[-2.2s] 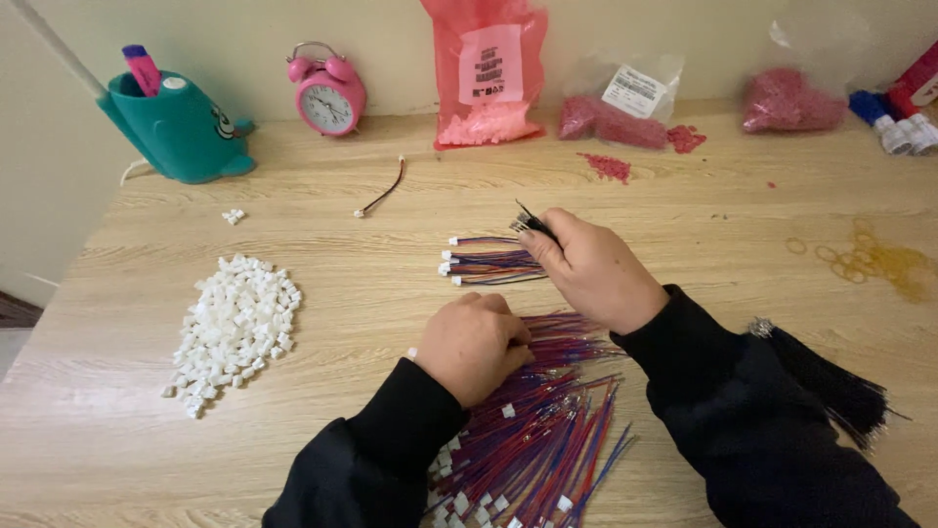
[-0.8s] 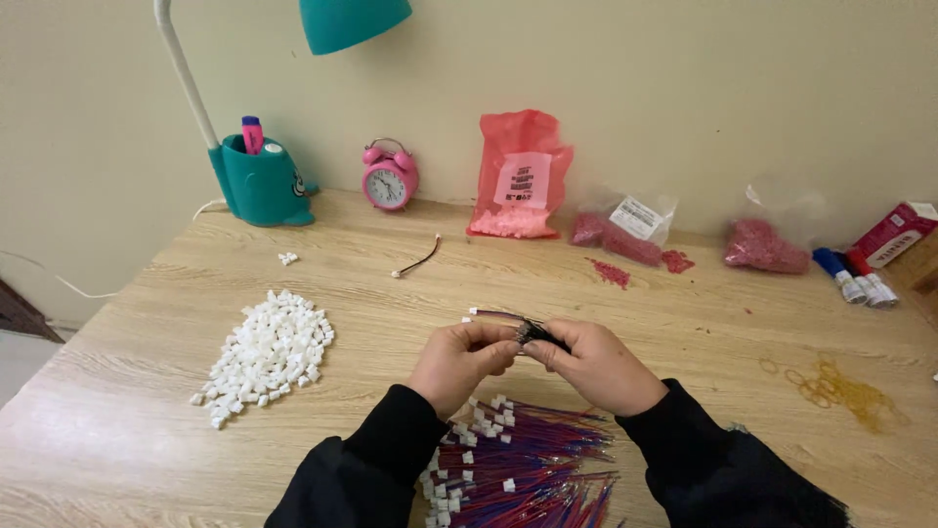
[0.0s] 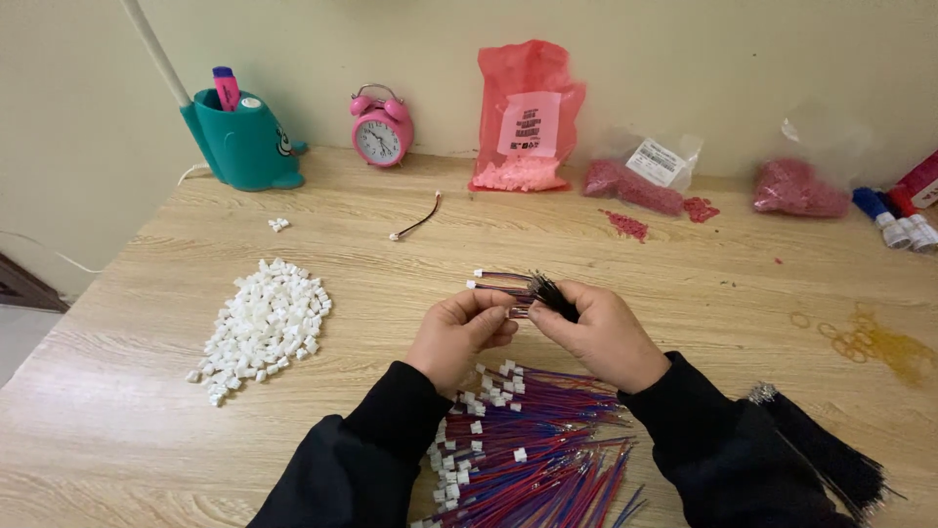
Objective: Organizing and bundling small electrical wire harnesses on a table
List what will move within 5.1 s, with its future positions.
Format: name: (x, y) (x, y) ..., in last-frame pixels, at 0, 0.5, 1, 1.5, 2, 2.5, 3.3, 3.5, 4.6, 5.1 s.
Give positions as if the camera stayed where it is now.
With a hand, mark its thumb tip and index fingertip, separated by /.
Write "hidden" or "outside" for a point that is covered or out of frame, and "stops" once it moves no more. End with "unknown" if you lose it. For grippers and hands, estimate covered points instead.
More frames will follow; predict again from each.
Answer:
bundle of black wires: (554, 298) (553, 300) (546, 306) (609, 259) (556, 285) (550, 298) (551, 301) (551, 299) (545, 304) (542, 310)
red and blue wire harness with white connector: hidden hidden hidden hidden (540, 371) (542, 347) (523, 317) stops
left hand: (504, 310)/(511, 300) (507, 315)/(510, 299) (514, 317)/(517, 299) (476, 305)/(482, 288) (516, 371)/(515, 359) (507, 338)/(513, 329) (516, 319)/(514, 312) (517, 318)/(514, 311) (508, 317)/(509, 299) (511, 319)/(511, 302)
right hand: (535, 313)/(530, 305) (535, 316)/(537, 314) (525, 315)/(528, 312) (595, 265)/(601, 286) (549, 292)/(555, 308) (533, 305)/(539, 322) (521, 310)/(520, 306) (526, 308)/(528, 313) stops

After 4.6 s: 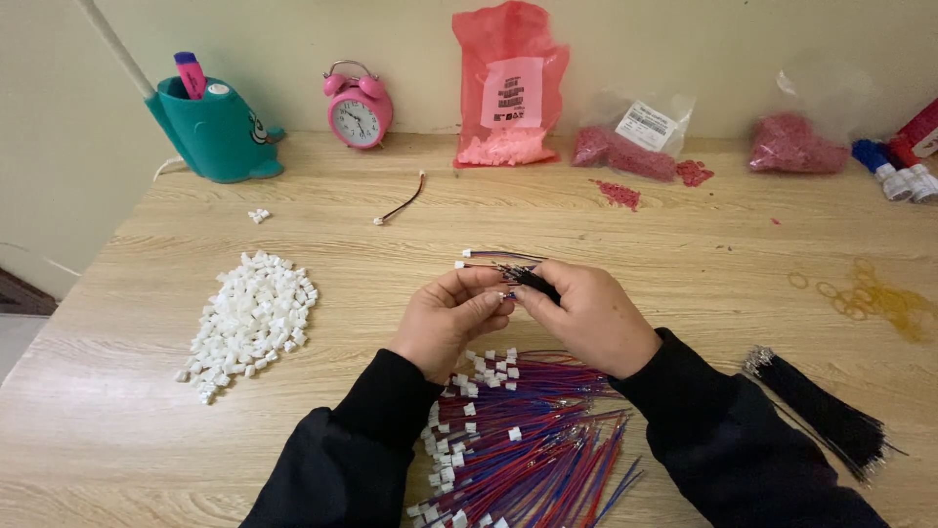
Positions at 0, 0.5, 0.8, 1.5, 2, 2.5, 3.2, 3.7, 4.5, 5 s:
bundle of black wires: (533, 282) (531, 287) (535, 274) (562, 238) (641, 220) (563, 250) (539, 283) (540, 286) (539, 287) (547, 271)
red and blue wire harness with white connector: hidden hidden hidden hidden (563, 352) (561, 344) (524, 310) (511, 299) (514, 296) (528, 304)
left hand: (498, 297)/(498, 278) (501, 299)/(500, 281) (500, 293)/(499, 272) (498, 317)/(505, 285) (524, 347)/(522, 339) (517, 336)/(517, 332) (505, 298)/(504, 293) (495, 293)/(499, 290) (501, 291)/(502, 283) (501, 287)/(500, 278)
right hand: (520, 290)/(525, 294) (513, 289)/(517, 296) (517, 274)/(529, 293) (557, 237)/(553, 262) (629, 223)/(619, 225) (551, 255)/(546, 265) (516, 291)/(514, 293) (522, 298)/(522, 296) (519, 296)/(524, 296) (529, 272)/(526, 279)

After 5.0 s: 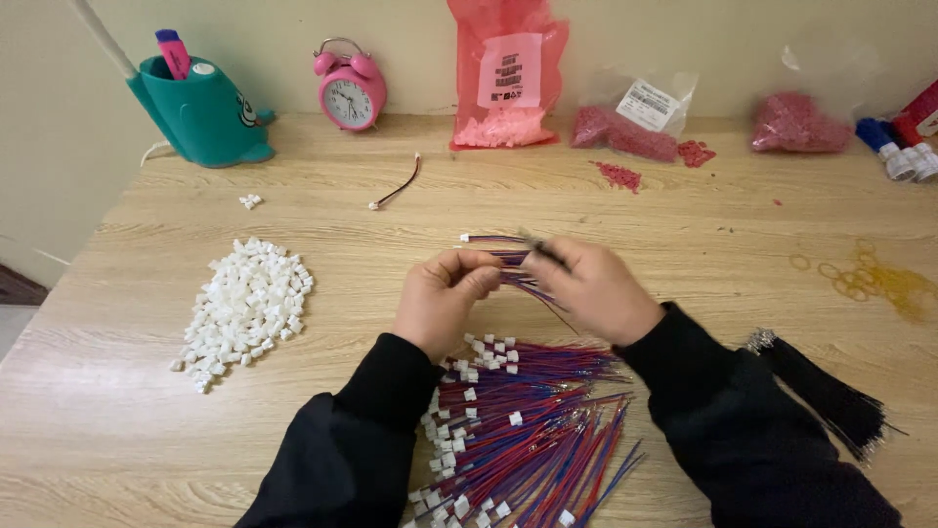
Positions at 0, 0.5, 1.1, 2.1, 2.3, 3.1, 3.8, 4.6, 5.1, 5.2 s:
bundle of black wires: (547, 254) (639, 199) (614, 217) (547, 267) (544, 272) (544, 265) (540, 271) (545, 261) (605, 206) (585, 217)
red and blue wire harness with white connector: hidden hidden (549, 340) (517, 285) (509, 276) (506, 276) (505, 277) (518, 283) stops
left hand: (500, 271)/(498, 261) (497, 290)/(497, 268) (517, 337)/(518, 332) (498, 277)/(499, 263) (500, 277)/(499, 269) (494, 284)/(496, 267) (490, 278)/(490, 259) (495, 277)/(494, 259) (482, 282)/(490, 255) (500, 321)/(499, 301)
right hand: (528, 255)/(525, 263) (623, 192)/(603, 204) (602, 212)/(587, 214) (513, 263)/(511, 267) (512, 278)/(509, 267) (523, 270)/(517, 265) (517, 276)/(517, 272) (527, 257)/(526, 271) (583, 203)/(581, 224) (570, 217)/(561, 224)

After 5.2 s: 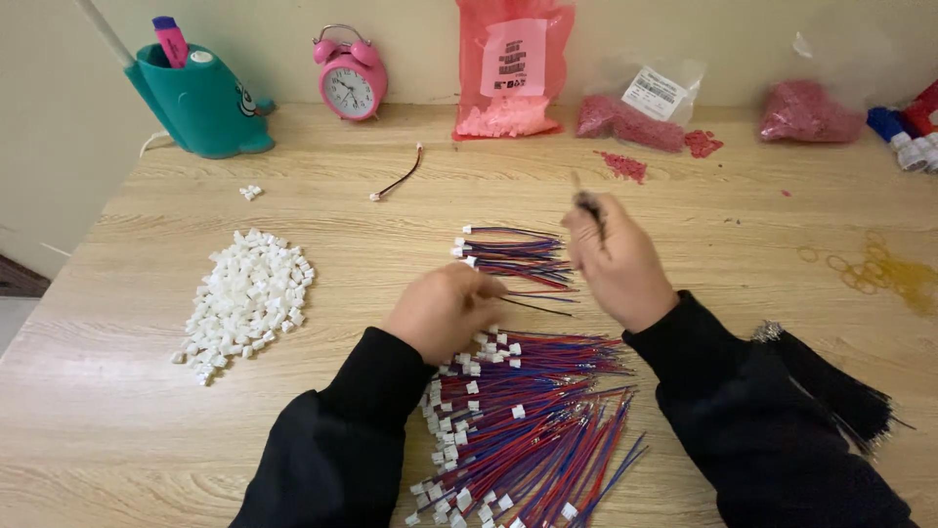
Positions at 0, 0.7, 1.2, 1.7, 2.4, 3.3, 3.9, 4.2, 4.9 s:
bundle of black wires: (589, 210) (543, 248) (537, 250) (538, 258) (533, 271) (535, 269) (543, 262) (541, 263) (539, 270)
red and blue wire harness with white connector: hidden hidden (542, 343) (510, 282) (499, 287) (513, 289) (510, 276) (503, 272) (504, 270)
left hand: (502, 315)/(501, 295) (503, 327)/(502, 315) (522, 345)/(521, 334) (492, 275)/(497, 268) (475, 251)/(475, 234) (503, 274)/(506, 268) (495, 266)/(500, 264) stops
right hand: (574, 209)/(565, 217) (528, 236)/(533, 273) (526, 247)/(532, 276) (520, 263)/(517, 273) (515, 275)/(513, 282) (513, 273)/(514, 289) (519, 272)/(516, 269) (519, 268)/(512, 265) (519, 276)/(520, 275)

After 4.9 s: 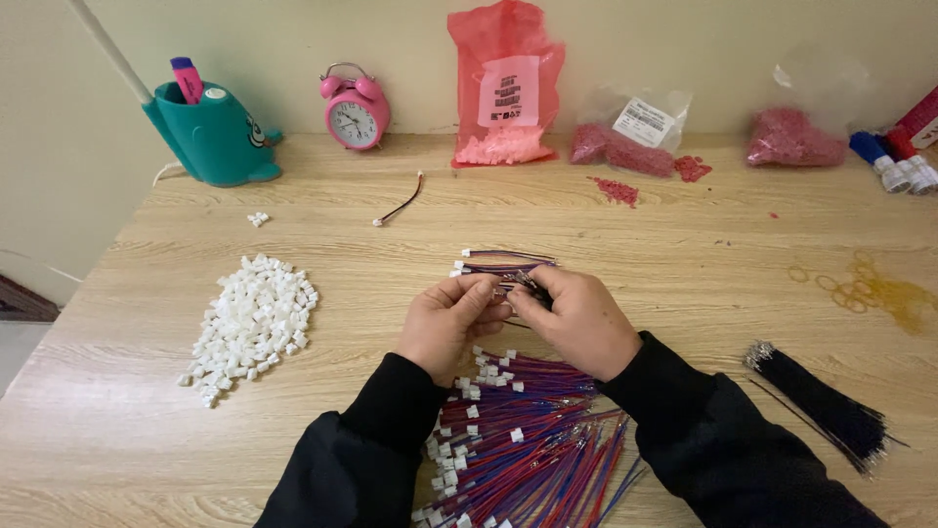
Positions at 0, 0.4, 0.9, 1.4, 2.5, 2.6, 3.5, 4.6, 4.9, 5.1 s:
bundle of black wires: (536, 290) (536, 288) (530, 290) (611, 225) (541, 275) (542, 276) (542, 284) (532, 289) (559, 259) (573, 252)
red and blue wire harness with white connector: hidden hidden hidden hidden (549, 360) (550, 360) (514, 309) (509, 301) (521, 295) (519, 291)
left hand: (488, 285)/(497, 280) (488, 283)/(498, 281) (499, 287)/(505, 283) (471, 275)/(476, 266) (520, 357)/(521, 348) (518, 356)/(521, 347) (504, 298)/(507, 296) (502, 298)/(506, 286) (493, 292)/(497, 282) (475, 288)/(482, 272)
right hand: (518, 296)/(519, 296) (517, 294)/(523, 296) (507, 291)/(513, 292) (591, 215)/(580, 230) (523, 275)/(528, 294) (521, 278)/(529, 296) (516, 296)/(514, 293) (515, 294)/(521, 297) (545, 255)/(538, 272) (558, 250)/(548, 258)

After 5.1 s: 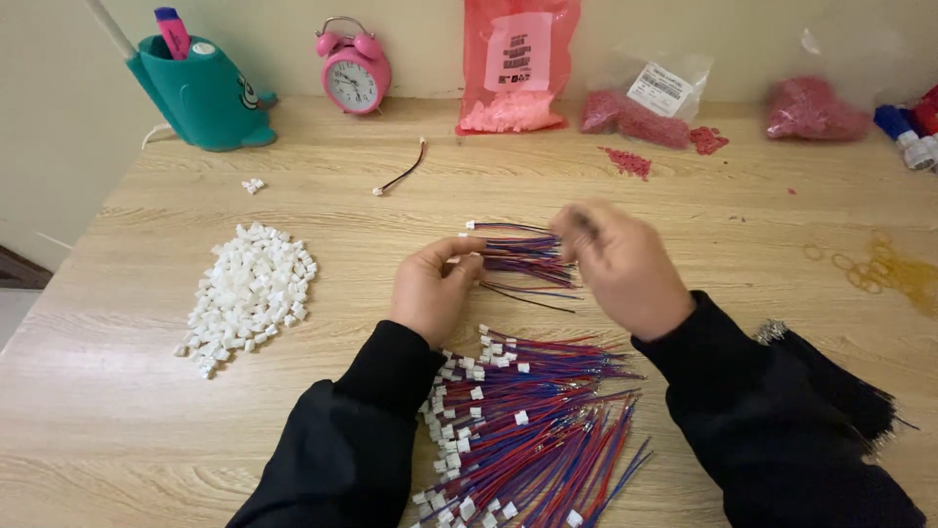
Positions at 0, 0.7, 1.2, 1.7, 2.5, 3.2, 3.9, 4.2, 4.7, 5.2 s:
bundle of black wires: (583, 224) (540, 293) (533, 273) (540, 265) (541, 265) (533, 267) (569, 229) (542, 255) (538, 272) (537, 273)
red and blue wire harness with white connector: (526, 290) (521, 305) (520, 297) (519, 291) (512, 276) (514, 288) (516, 284) (516, 284) hidden hidden
red and blue wire harness with white connector: hidden hidden hidden hidden hidden hidden hidden (528, 331) (502, 290) (501, 281)
left hand: (478, 261)/(485, 245) (505, 302)/(516, 287) (509, 288)/(512, 270) (505, 276)/(505, 274) (497, 264)/(507, 261) (502, 265)/(508, 261) (484, 298)/(495, 273) (489, 335)/(497, 327) (477, 290)/(485, 281) (487, 274)/(497, 266)
right hand: (567, 222)/(557, 231) (533, 311)/(538, 307) (529, 278)/(527, 286) (523, 274)/(522, 272) (524, 272)/(525, 271) (519, 273)/(523, 276) (549, 229)/(543, 235) (525, 258)/(521, 262) (513, 282)/(513, 285) (515, 282)/(521, 287)

